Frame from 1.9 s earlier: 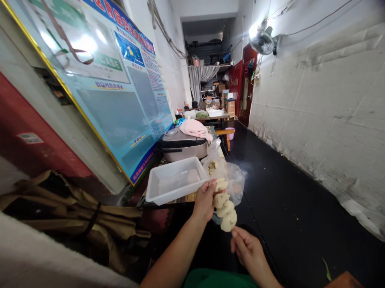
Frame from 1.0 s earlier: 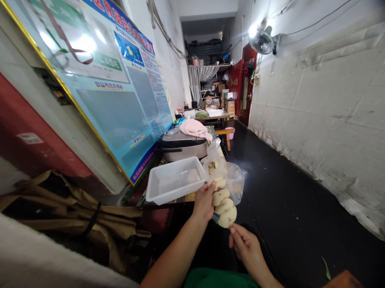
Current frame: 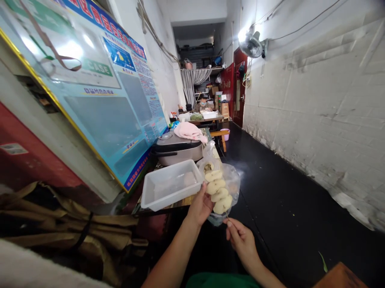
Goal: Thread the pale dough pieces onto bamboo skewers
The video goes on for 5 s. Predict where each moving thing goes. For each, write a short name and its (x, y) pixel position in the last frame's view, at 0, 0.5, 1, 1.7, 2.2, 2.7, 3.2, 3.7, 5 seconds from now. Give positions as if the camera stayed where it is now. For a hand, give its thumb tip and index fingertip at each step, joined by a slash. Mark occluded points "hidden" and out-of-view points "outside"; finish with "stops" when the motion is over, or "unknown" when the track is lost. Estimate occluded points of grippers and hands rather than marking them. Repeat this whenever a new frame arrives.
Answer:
skewer of pale dough pieces: (218, 192) (219, 187) (219, 190) (217, 189) (217, 189) (218, 188) (217, 189) (219, 189) (211, 199)
left hand: (207, 182)/(214, 181) (223, 193)/(225, 193) (219, 189)/(221, 186) (221, 191)/(218, 190) (222, 190)/(220, 190) (222, 191)/(221, 192) (220, 189)/(220, 190) (222, 191)/(222, 189) (210, 182)/(205, 181)
right hand: (228, 221)/(224, 224) (225, 219)/(223, 230) (226, 220)/(222, 220) (224, 217)/(223, 230) (223, 217)/(223, 230) (224, 216)/(225, 229) (222, 218)/(222, 231) (224, 216)/(223, 228) (222, 224)/(219, 234)

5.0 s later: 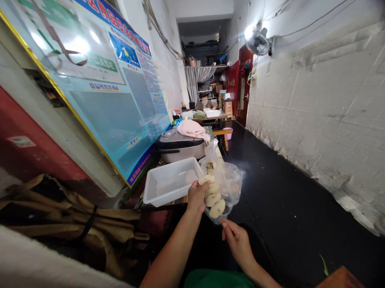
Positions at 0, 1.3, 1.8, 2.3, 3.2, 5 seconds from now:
skewer of pale dough pieces: (212, 197) hidden hidden (159, 182) (168, 181) hidden
left hand: (212, 180)/(207, 179) (166, 219)/(168, 215) (169, 221)/(172, 218) (174, 223)/(177, 219) (179, 223)/(181, 222) unknown

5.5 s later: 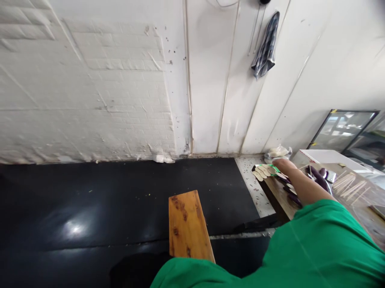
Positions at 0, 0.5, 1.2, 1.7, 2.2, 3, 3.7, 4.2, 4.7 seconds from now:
right hand: (276, 165)/(275, 166) (209, 164)/(209, 166) unknown

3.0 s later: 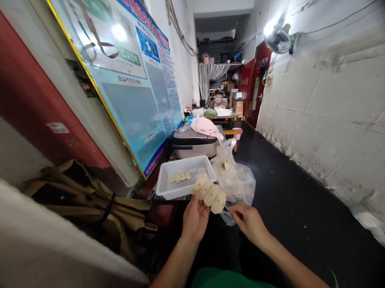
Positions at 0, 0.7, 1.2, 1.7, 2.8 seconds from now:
skewer of pale dough pieces: (210, 195) (200, 188) (180, 170) hidden (179, 175)
left hand: (196, 191)/(202, 186) (186, 194)/(190, 189) (176, 219)/(178, 214) (180, 219)/(182, 216) (207, 222)/(208, 221)
right hand: (232, 211)/(229, 217) (223, 185)/(223, 190) (194, 167)/(195, 168) unknown

